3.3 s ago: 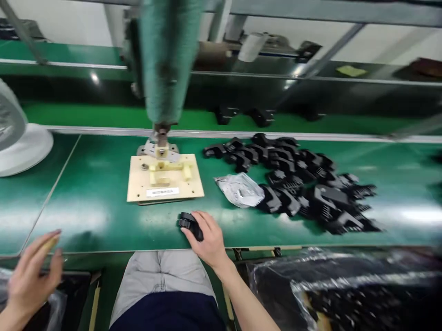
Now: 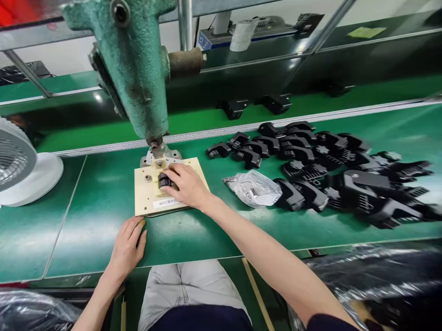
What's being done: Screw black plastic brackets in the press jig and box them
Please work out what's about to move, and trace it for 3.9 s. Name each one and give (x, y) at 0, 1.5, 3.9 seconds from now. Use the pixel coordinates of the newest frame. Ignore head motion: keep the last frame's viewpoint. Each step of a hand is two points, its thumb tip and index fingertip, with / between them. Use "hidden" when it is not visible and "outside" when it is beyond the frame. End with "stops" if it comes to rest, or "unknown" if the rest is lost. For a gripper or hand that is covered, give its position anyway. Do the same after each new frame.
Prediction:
right hand: (160, 186)/(161, 172) (272, 186)/(264, 189) (168, 284)/(163, 288)

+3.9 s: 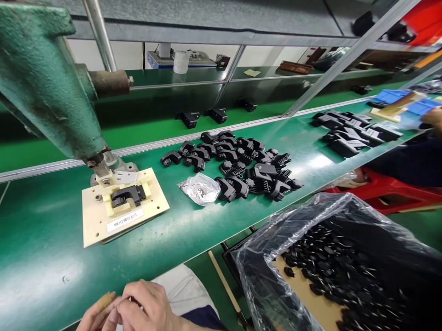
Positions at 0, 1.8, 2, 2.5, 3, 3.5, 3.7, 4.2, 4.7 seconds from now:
small metal nut: hidden (120, 306) (127, 279) (128, 274) (128, 274) (135, 276) (134, 271) (120, 221) (108, 182)
right hand: (128, 307)/(122, 315) (128, 306)/(130, 311) (126, 278)/(130, 286) (129, 271)/(132, 277) (132, 277)/(125, 279) (139, 279)/(135, 276) (140, 271)/(132, 274) (130, 222)/(129, 229) (105, 180)/(109, 186)

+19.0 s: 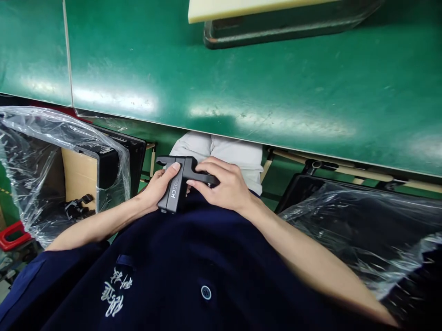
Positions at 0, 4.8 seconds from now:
curved black plastic bracket: (199, 177) (79, 200)
black plastic clamp with logo: (173, 184) (66, 210)
left hand: (182, 159)/(183, 178) (86, 191)/(86, 193)

